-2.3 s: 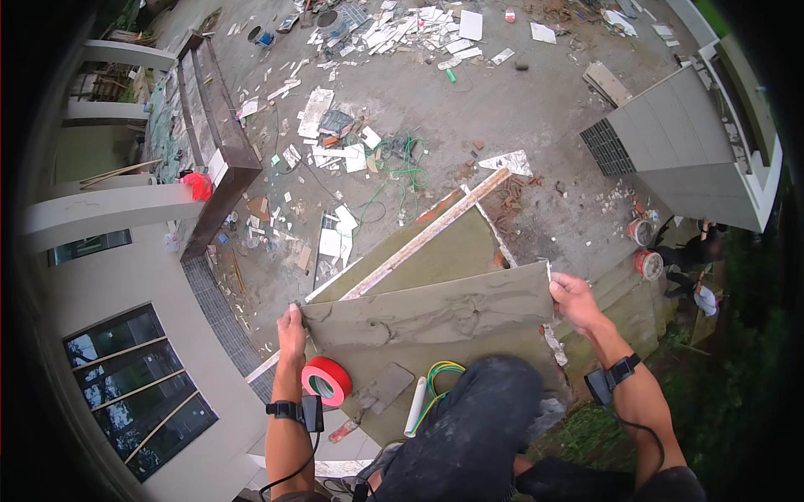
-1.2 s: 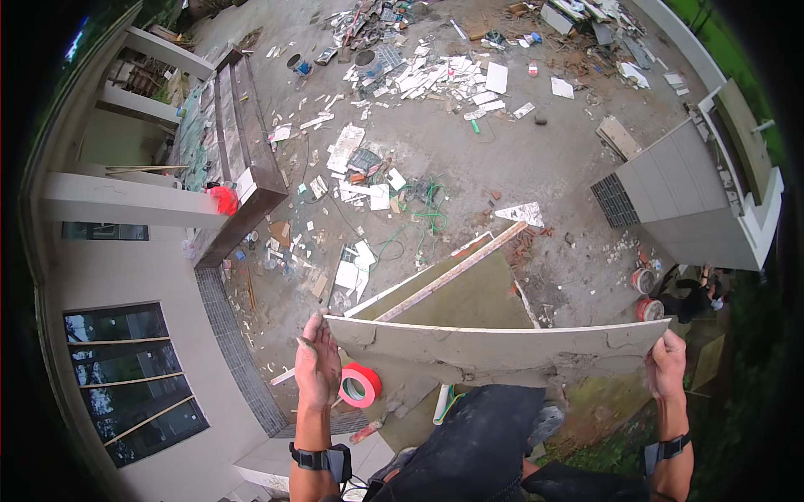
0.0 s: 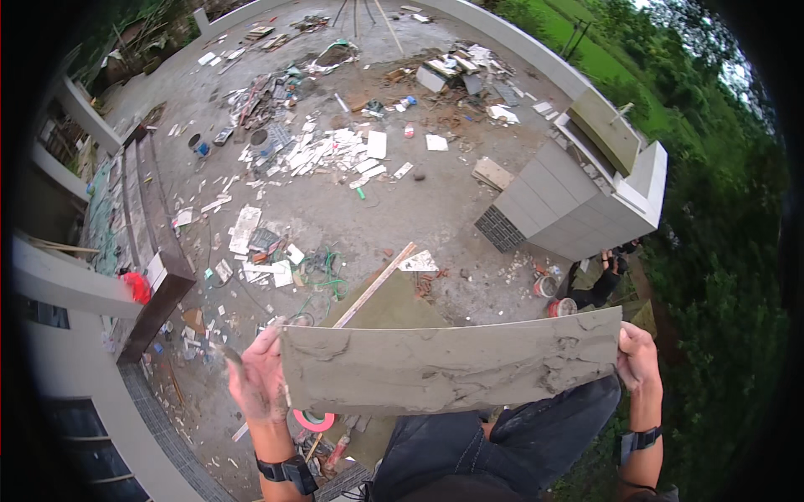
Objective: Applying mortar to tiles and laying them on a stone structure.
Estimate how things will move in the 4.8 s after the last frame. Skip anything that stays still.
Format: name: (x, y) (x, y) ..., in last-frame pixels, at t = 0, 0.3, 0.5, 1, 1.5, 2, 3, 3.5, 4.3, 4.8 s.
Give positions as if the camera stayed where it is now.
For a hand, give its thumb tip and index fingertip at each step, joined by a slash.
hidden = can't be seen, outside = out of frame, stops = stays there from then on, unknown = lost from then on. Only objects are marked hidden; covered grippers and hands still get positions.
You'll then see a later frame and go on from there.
long mortar-coated tile: (452, 366) (413, 355) (391, 339) (402, 249) (296, 316) (223, 494) (263, 389) (349, 360) (333, 376) (318, 395)
red-handled trowel: (348, 437) (348, 437) (348, 437) (348, 437) (348, 437) (348, 437) (316, 292) (366, 214) (436, 426) (458, 433)
left hand: (220, 351)/(281, 317) (188, 397)/(238, 329) (274, 421)/(353, 254) (302, 284)/(378, 170) (180, 312)/(214, 230) outside/(140, 467) (204, 381)/(224, 331) (289, 341)/(347, 296) (262, 338)/(317, 294) (235, 359)/(271, 306)
right hand: (621, 326)/(606, 322) (582, 344)/(567, 333) (545, 356)/(530, 346) (565, 390)/(548, 385) (557, 364)/(554, 357) (335, 455)/(337, 432) (348, 272)/(376, 265) (400, 184)/(432, 175) (497, 397)/(529, 370) (502, 417)/(523, 401)

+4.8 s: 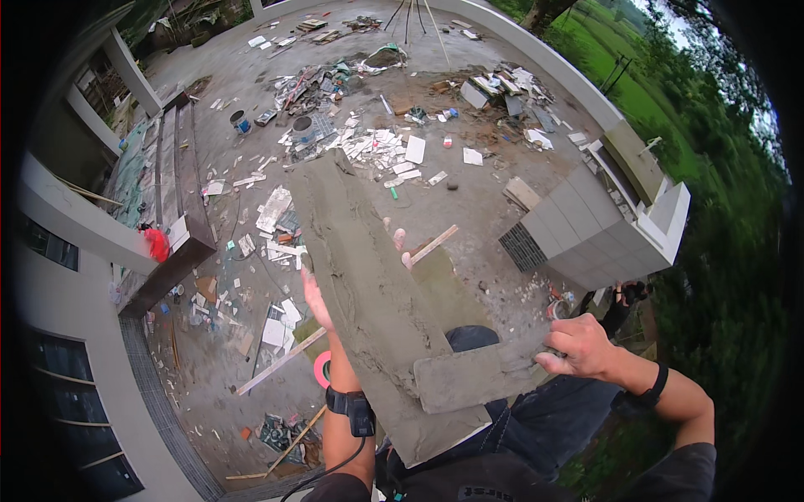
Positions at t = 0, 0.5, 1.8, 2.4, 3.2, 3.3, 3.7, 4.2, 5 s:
long mortar-coated tile: (379, 307) (348, 316) (351, 276) (377, 278) (410, 326) (400, 340) (400, 329) (400, 315) (399, 305)
red-handled trowel: (500, 368) (516, 360) (387, 227) (429, 265) (412, 299) (379, 322) (417, 244) (458, 158) (360, 238)
left hand: (308, 258)/(358, 216) (272, 279)/(305, 230) (299, 285)/(357, 232) (326, 273)/(372, 239) (382, 292)/(413, 280) (402, 297)/(433, 289) (512, 348)/(537, 352) (352, 271)/(384, 247) (335, 276)/(372, 244)
right hand: (538, 360)/(558, 346) (543, 354)/(559, 345) (437, 209)/(464, 213) (483, 255)/(514, 246) (420, 277)/(440, 268) (410, 286)/(423, 279) (639, 303)/(617, 271) (392, 190)/(398, 187) (371, 236)/(406, 226)

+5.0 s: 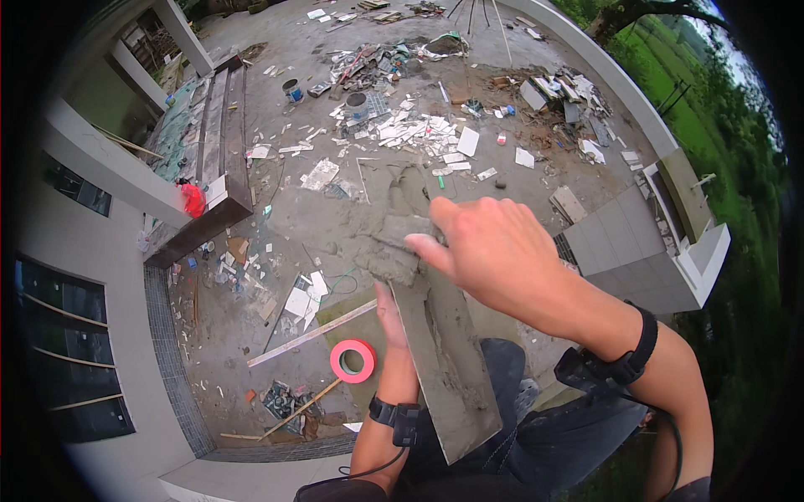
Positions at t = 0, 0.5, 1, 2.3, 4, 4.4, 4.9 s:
long mortar-coated tile: (430, 320) (320, 362) (350, 332) (605, 271) (483, 326) (479, 320) (477, 323)
red-handled trowel: (402, 247) (425, 314) (431, 329) (453, 326) stops
left hand: (364, 277)/(411, 248) (245, 339)/(267, 300) (279, 300)/(308, 261) (612, 266)/(602, 273) (492, 338)/(490, 339) stops
right hand: (415, 247)/(456, 239) (447, 326)/(451, 321) (472, 318)/(475, 315) (596, 381)/(593, 384) (510, 367)/(501, 373) (504, 372)/(499, 376) (502, 373)/(499, 376)

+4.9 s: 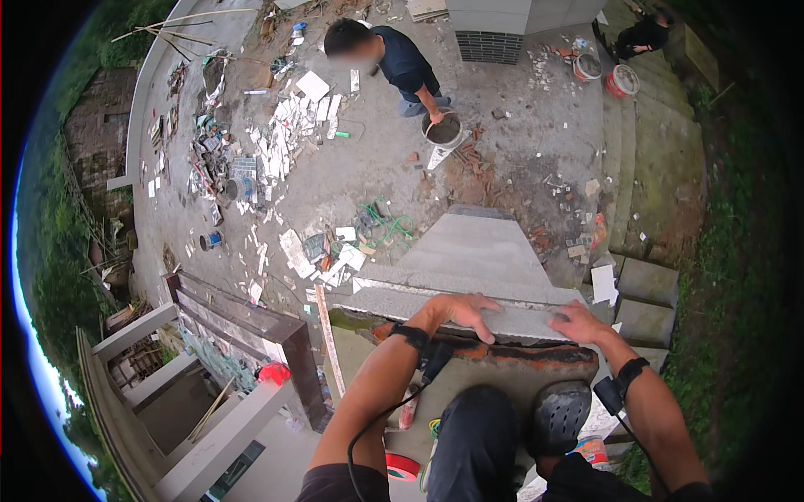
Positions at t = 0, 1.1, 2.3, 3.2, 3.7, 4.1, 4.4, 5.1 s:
long mortar-coated tile: (462, 311) (472, 318) (485, 322) (468, 320) (468, 318) (468, 318) (470, 317) (487, 290)
left hand: (486, 342)/(496, 310) (490, 332)/(490, 317) (484, 335)/(484, 321) (391, 301)/(368, 300) (391, 306)/(366, 298) (387, 302)/(360, 291) (385, 302)/(356, 292) (394, 262)/(352, 256)
right hand: (550, 324)/(555, 313) (549, 331)/(551, 320) (562, 326)/(566, 336) (566, 329)/(572, 334) (568, 329)/(573, 335) (562, 331)/(572, 327) (562, 331)/(567, 327) (594, 304)/(598, 314)

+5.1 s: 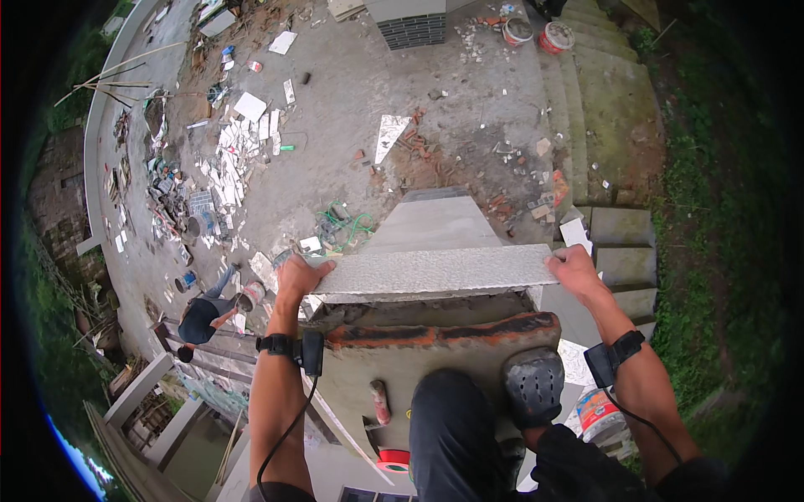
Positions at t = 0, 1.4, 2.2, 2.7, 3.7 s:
long mortar-coated tile: (430, 272) hidden outside outside outside
red-handled trowel: (382, 412) hidden hidden (333, 464) hidden
left hand: (336, 265)/(299, 268) outside outside outside outside

